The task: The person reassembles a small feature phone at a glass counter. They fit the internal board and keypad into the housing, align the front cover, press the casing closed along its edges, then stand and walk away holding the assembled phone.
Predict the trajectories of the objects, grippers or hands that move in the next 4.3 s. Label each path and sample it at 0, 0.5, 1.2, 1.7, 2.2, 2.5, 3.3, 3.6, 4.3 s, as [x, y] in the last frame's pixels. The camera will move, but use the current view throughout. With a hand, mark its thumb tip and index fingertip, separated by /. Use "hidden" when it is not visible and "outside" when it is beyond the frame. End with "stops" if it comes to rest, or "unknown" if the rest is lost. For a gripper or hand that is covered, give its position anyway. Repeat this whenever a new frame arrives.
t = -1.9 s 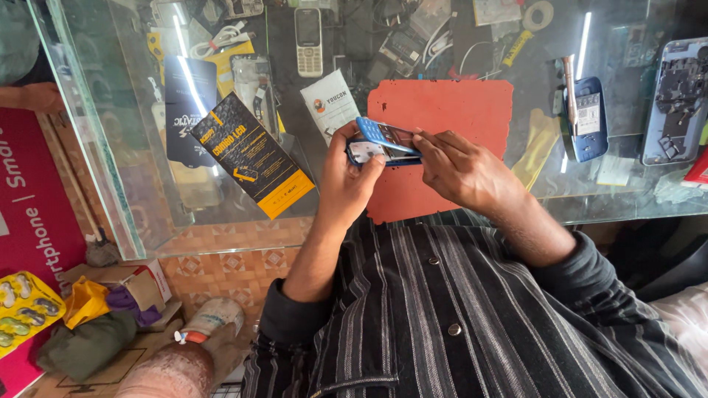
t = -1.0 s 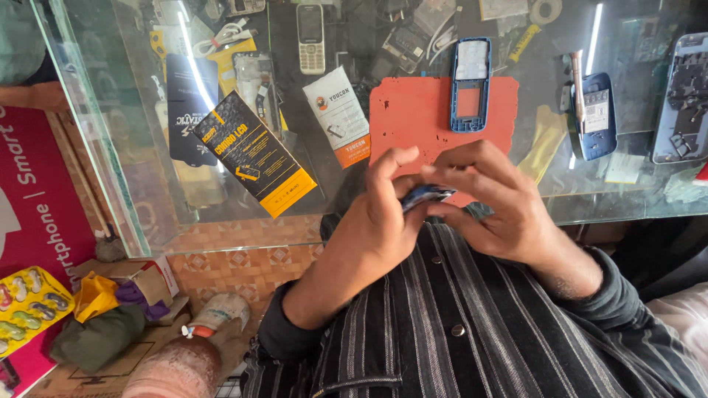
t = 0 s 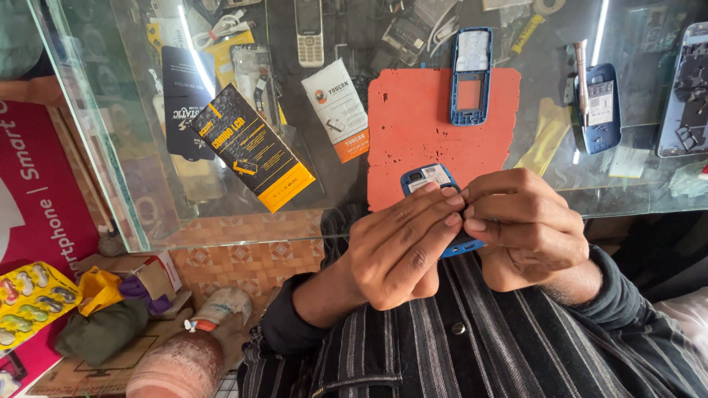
blue feature phone body: [442, 210] [445, 213] [427, 217] [433, 226] [457, 238] [448, 230] [442, 256] [431, 244] [425, 223]
left hand: [429, 228]/[454, 210] [430, 230]/[453, 207] [413, 185]/[430, 160] [420, 193]/[440, 173] [447, 231]/[460, 213] [458, 249]/[470, 244] [446, 261]/[455, 251] [443, 267]/[434, 255] [422, 236]/[447, 231]
right hand: [472, 209]/[485, 226] [472, 211]/[482, 214] [463, 203]/[451, 169] [466, 207]/[464, 167] [479, 244]/[483, 220] [469, 263]/[483, 253] [451, 276]/[475, 271] [427, 258]/[458, 261] [465, 238]/[467, 228]

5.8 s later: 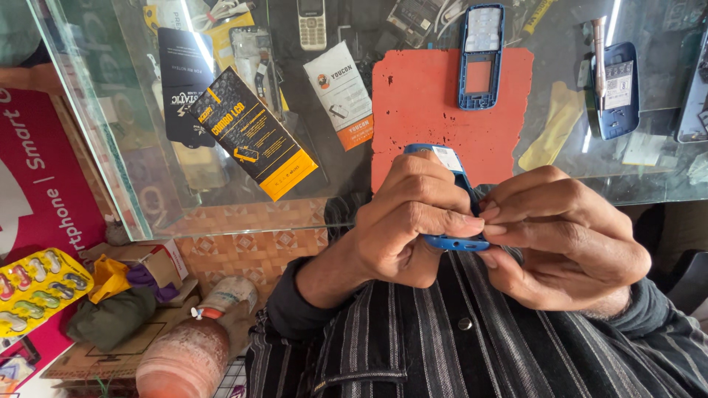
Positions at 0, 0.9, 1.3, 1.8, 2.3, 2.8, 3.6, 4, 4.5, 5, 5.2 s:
blue feature phone body: [448, 199] [455, 218] [455, 215] [462, 208] [422, 200] [446, 203] [453, 216] [462, 210] [456, 201] [427, 164] [420, 166]
left hand: [457, 217]/[473, 219] [456, 215]/[473, 217] [462, 217]/[475, 223] [478, 224]/[477, 191] [430, 195]/[453, 191] [450, 246]/[447, 198] [476, 251]/[468, 237] [480, 254]/[472, 241] [483, 257]/[475, 239] [428, 169]/[428, 156] [424, 169]/[423, 157]
right hand: [484, 249]/[495, 226] [485, 246]/[500, 227] [478, 245]/[496, 231] [495, 211]/[505, 194] [431, 240]/[445, 233] [445, 222]/[482, 203] [480, 227]/[500, 232] [477, 227]/[503, 235] [498, 219]/[501, 234] [509, 123]/[519, 104] [503, 118]/[509, 100]

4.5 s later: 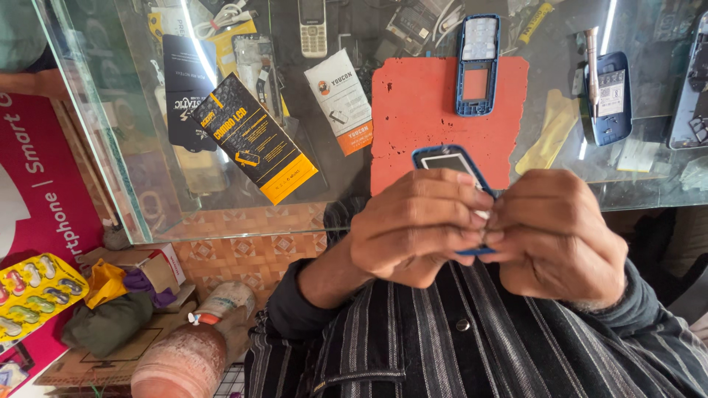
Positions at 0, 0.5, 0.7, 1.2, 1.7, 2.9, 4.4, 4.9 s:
blue feature phone body: [456, 199] [427, 164] [420, 166] [422, 185] [429, 216] [423, 218] [429, 158] [440, 165]
silver precision screwdriver: [593, 70] [593, 70] [593, 70] [593, 60] [659, 100] [586, 287] [563, 94] [563, 94]
left hand: [483, 253]/[475, 234] [428, 170]/[428, 156] [424, 170]/[423, 157] [434, 189]/[424, 180] [447, 221]/[439, 223] [453, 230]/[444, 230] [429, 153]/[431, 96] [469, 188]/[448, 118]
right hand: [497, 217]/[501, 231] [507, 125]/[516, 106] [501, 120]/[507, 103] [587, 97]/[601, 80] [636, 96]/[646, 93] [514, 274]/[540, 265] [518, 135]/[526, 116] [452, 191]/[451, 165]

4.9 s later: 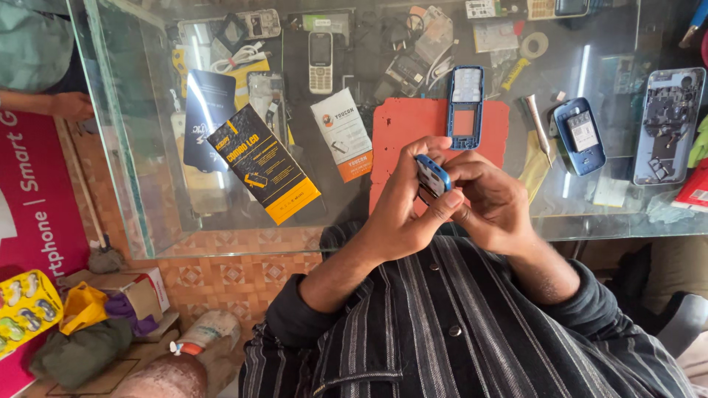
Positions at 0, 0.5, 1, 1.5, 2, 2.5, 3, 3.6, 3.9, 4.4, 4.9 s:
blue feature phone body: [434, 180] [434, 188] [442, 213] [446, 214] [447, 217] [447, 214] [436, 226] [434, 220] [451, 211] [449, 217] [461, 218]
left hand: [459, 198]/[441, 142] [447, 193]/[439, 152] [430, 192]/[429, 181] [437, 198]/[438, 175] [447, 209]/[442, 184] [452, 213]/[441, 191] [445, 209]/[445, 197] [448, 215]/[449, 206] [462, 246]/[470, 233] [454, 246]/[462, 230] [453, 218]/[479, 186]
right hand: [444, 203]/[443, 181] [451, 194]/[445, 176] [472, 205]/[463, 179] [469, 204]/[472, 196] [472, 216]/[472, 203] [468, 218]/[474, 204] [456, 222]/[462, 210] [448, 219]/[463, 212] [455, 222]/[479, 213] [445, 222]/[471, 212] [442, 209]/[473, 227]

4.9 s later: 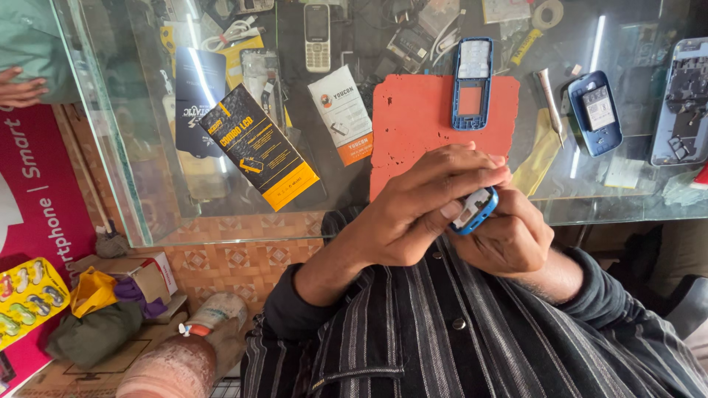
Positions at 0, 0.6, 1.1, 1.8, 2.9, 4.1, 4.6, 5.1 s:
blue feature phone body: [470, 208] [470, 209] [465, 227] [458, 214] [459, 210] [441, 198] [440, 197] [461, 211]
left hand: [462, 208]/[491, 174] [453, 211]/[495, 182] [463, 252]/[469, 223] [471, 226]/[465, 228] [458, 219]/[458, 234] [461, 234]/[460, 232] [477, 242]/[468, 231] [472, 235]/[463, 238]
right hand: [449, 198]/[483, 217] [441, 199]/[474, 219] [478, 242]/[505, 227] [473, 234]/[484, 217] [476, 229]/[492, 224] [467, 253]/[481, 245] [479, 237]/[490, 239] [477, 255]/[507, 240]

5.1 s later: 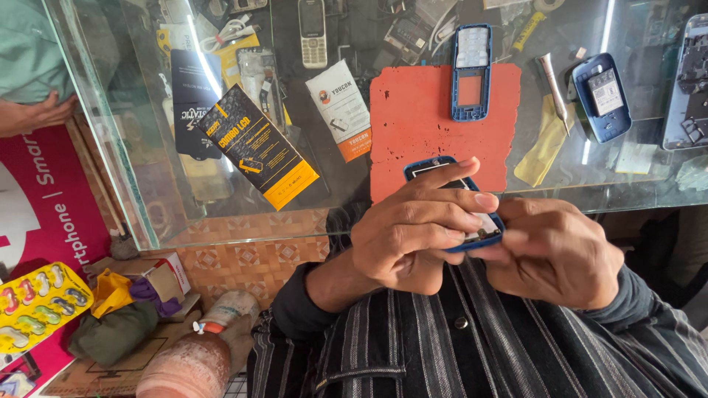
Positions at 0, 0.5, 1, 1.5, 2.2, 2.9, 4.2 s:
blue feature phone body: [454, 203] [461, 192] [392, 155] [155, 230] [101, 311] outside outside
left hand: [465, 229]/[453, 232] [463, 225]/[458, 210] [412, 198]/[389, 136] [188, 253]/[134, 215] [119, 316]/[91, 307] outside outside
right hand: [473, 250]/[504, 234] [468, 210]/[494, 200] [436, 204]/[420, 202] [251, 235]/[226, 217] [157, 236]/[141, 211] [57, 311]/[56, 285] outside

